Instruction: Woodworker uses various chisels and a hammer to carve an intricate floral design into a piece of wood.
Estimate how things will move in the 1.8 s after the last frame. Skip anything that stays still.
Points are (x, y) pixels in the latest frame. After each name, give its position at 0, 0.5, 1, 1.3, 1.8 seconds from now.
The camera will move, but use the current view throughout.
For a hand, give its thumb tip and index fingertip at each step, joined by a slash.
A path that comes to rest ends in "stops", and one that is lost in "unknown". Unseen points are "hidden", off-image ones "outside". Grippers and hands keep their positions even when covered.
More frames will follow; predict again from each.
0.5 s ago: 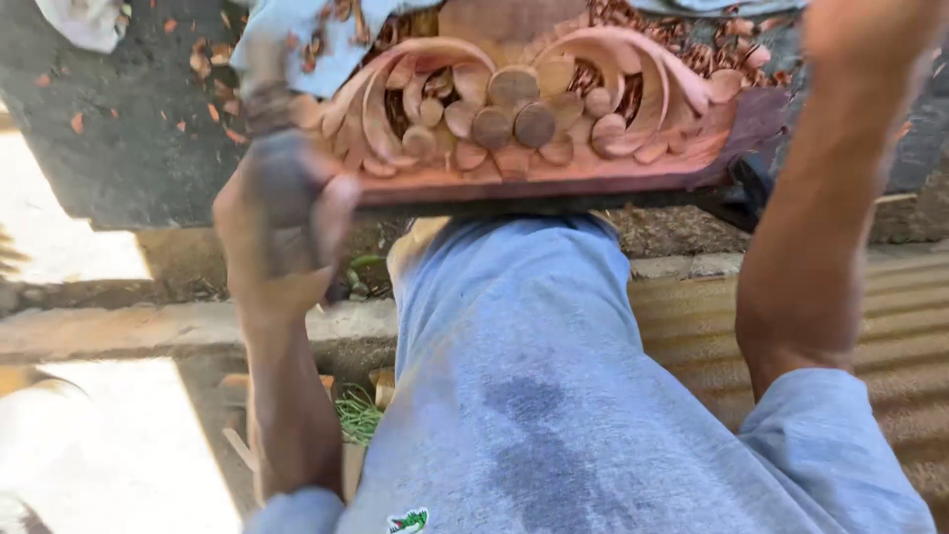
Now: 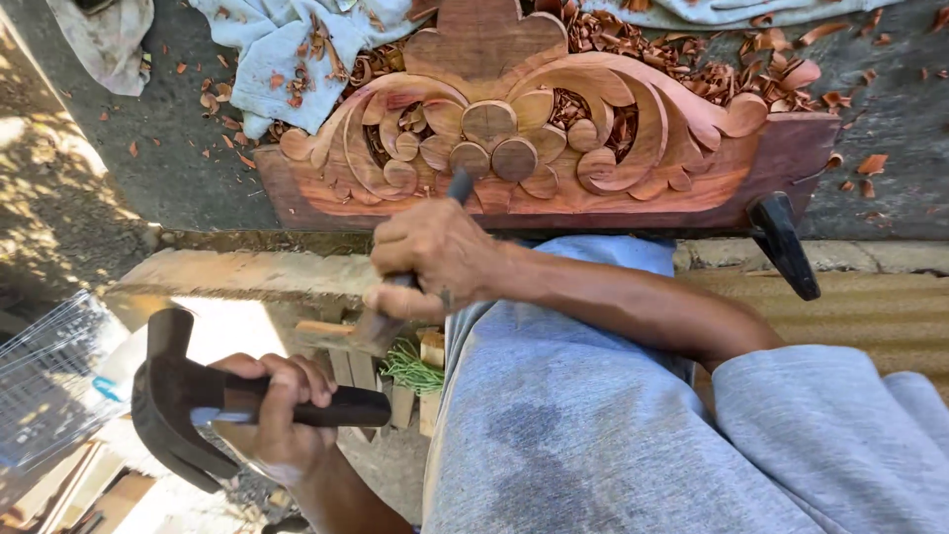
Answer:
dark claw hammer: (237, 399) (264, 374) (298, 427) (324, 447) (291, 387)
wooden-handled carving chisel: (417, 258) (429, 229) (432, 230) (433, 233) (450, 255)
left hand: (285, 374)/(255, 369) (324, 355)/(285, 345) (299, 410)/(279, 421) (374, 387)/(372, 392) (343, 347)/(310, 361)
right hand: (381, 292)/(404, 276) (398, 244)/(423, 239) (405, 241)/(431, 242) (408, 243)/(424, 243) (428, 293)/(454, 272)

